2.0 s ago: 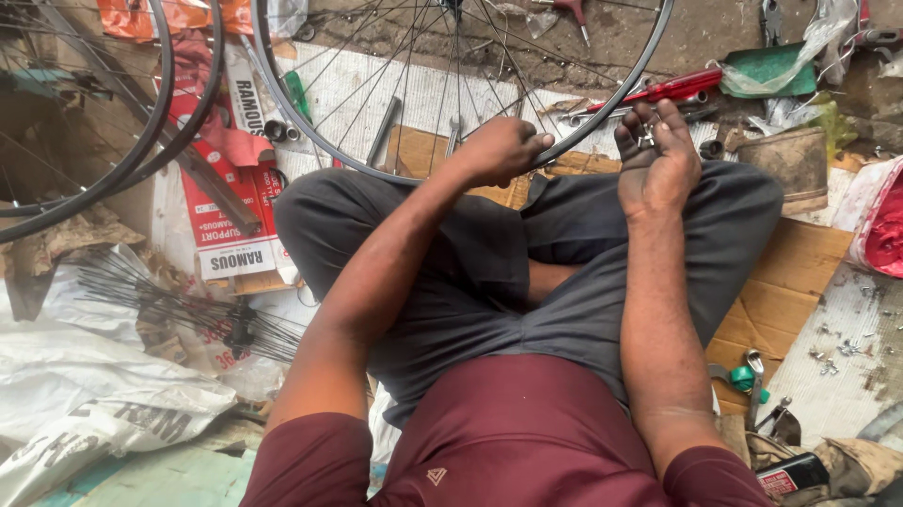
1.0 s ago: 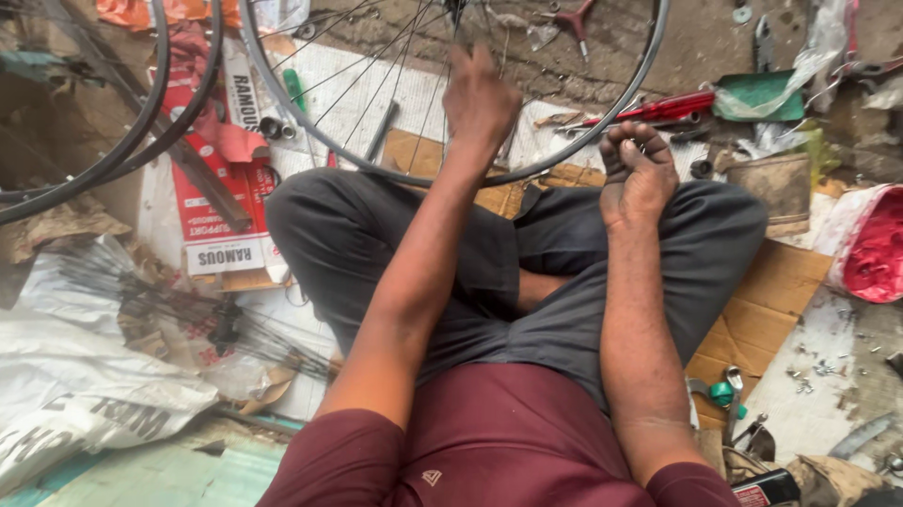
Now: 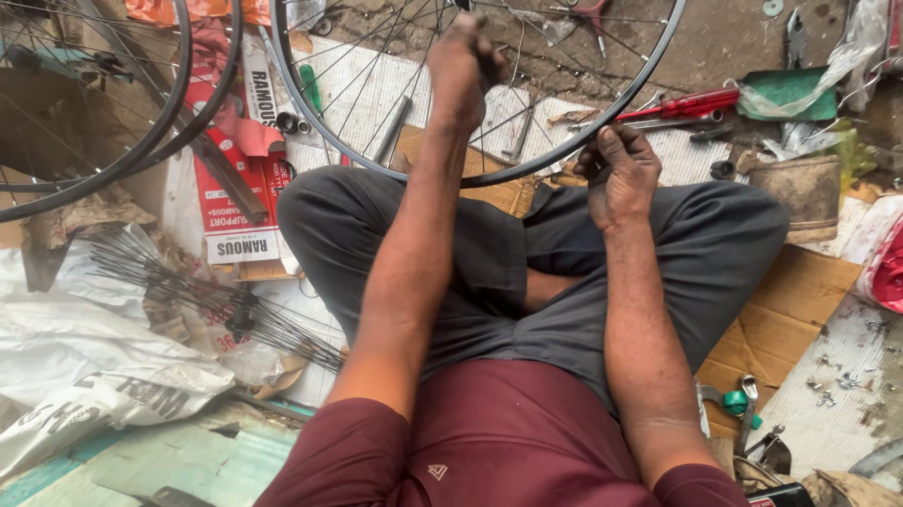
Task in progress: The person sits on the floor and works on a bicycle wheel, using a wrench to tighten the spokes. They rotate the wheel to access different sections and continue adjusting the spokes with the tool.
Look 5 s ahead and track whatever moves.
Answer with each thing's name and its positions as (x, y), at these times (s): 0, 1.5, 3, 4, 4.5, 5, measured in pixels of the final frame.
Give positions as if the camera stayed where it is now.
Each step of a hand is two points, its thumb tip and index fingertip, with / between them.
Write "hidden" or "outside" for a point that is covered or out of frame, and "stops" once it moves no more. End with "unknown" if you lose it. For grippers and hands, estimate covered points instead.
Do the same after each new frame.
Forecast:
spoked bicycle wheel with dark rim: (474, 63) (445, 75) (454, 43) (439, 38) (442, 38) outside
left hand: (476, 29)/(495, 27) (534, 111)/(526, 113) (549, 125)/(544, 124) (542, 122)/(533, 127) (534, 131)/(517, 143) (531, 139)/(509, 137)
right hand: (607, 131)/(608, 132) (539, 154)/(546, 151) (549, 147)/(560, 133) (618, 128)/(619, 115) (623, 120)/(628, 119) (601, 125)/(605, 115)

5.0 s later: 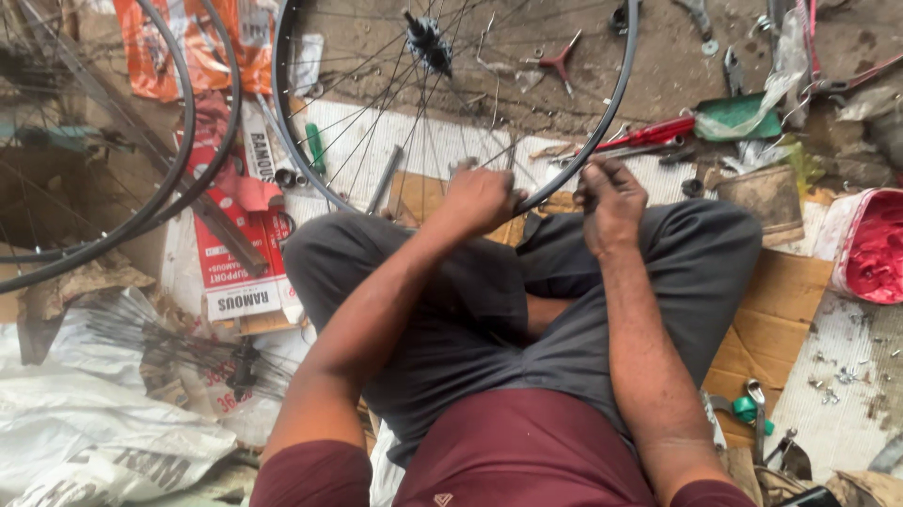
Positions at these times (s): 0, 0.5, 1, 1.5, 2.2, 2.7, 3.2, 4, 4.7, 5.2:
spoked bicycle wheel with dark rim: (449, 77) (445, 90) (433, 128) (433, 123) (432, 119) (433, 120) (432, 120) (447, 106) (453, 88) (455, 90)
left hand: (527, 189)/(506, 189) (531, 183)/(524, 182) (536, 167)/(531, 180) (538, 167)/(534, 180) (535, 168)/(532, 182) (535, 168)/(533, 180) (534, 170)/(532, 182) (530, 162)/(526, 168) (552, 166)/(540, 178) (551, 168)/(540, 176)
right hand: (589, 171)/(591, 163) (550, 205)/(551, 201) (553, 194)/(558, 186) (539, 195)/(543, 194) (543, 188)/(549, 191) (538, 193)/(547, 192) (539, 191)/(546, 188) (543, 190)/(558, 181) (548, 190)/(559, 179) (553, 189)/(561, 177)

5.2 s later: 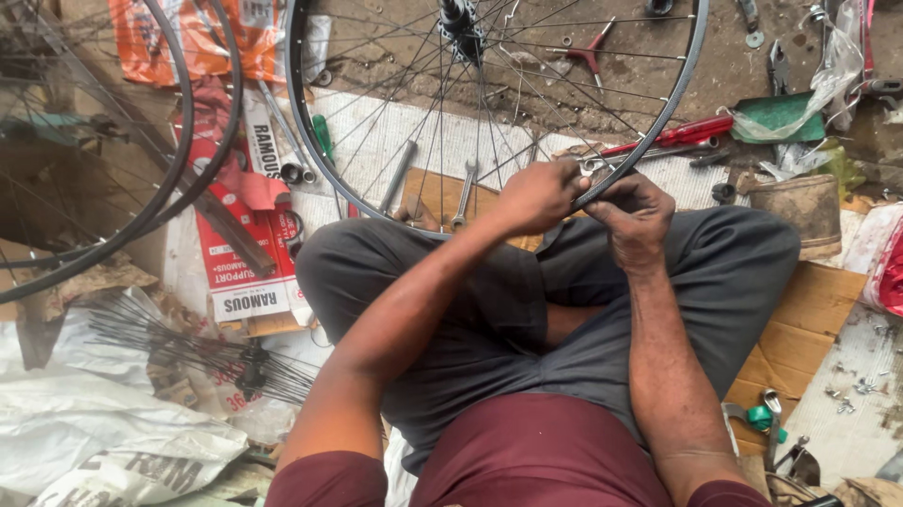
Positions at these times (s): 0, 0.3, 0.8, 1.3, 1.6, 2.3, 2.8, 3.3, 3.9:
spoked bicycle wheel with dark rim: (488, 87) (487, 91) (485, 97) (473, 101) (492, 94) (47, 172) (17, 173) hidden hidden
left hand: (590, 179)/(575, 185) (591, 179)/(577, 186) (595, 173)/(578, 179) (517, 124)/(516, 112) (469, 55)/(444, 56) (134, 80)/(109, 85) (41, 130)/(10, 131) (272, 103)/(246, 86) (759, 382)/(758, 370)
right hand: (591, 202)/(601, 189) (594, 201)/(602, 190) (595, 197)/(604, 187) (594, 196)/(605, 186) (580, 209)/(588, 201) (577, 198)/(577, 196) (596, 207)/(595, 205) outside (778, 382)/(783, 377)

